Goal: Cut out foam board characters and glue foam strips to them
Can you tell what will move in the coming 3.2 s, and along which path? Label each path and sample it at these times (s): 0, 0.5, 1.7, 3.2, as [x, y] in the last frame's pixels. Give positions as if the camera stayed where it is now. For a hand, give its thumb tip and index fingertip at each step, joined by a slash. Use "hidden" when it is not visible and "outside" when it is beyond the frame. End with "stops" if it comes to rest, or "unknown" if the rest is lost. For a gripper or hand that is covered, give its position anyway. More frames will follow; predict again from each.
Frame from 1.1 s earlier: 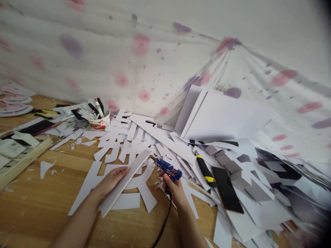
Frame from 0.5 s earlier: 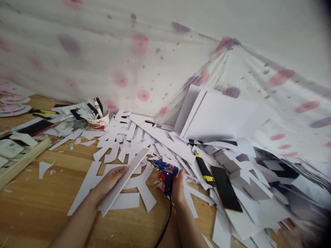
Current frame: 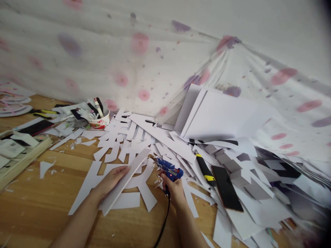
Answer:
blue hot glue gun: [168, 169] [167, 169] [164, 172] [158, 178]
right hand: [162, 173]/[161, 173] [161, 171]/[162, 178] [158, 175]/[159, 180] [153, 184]/[153, 184]

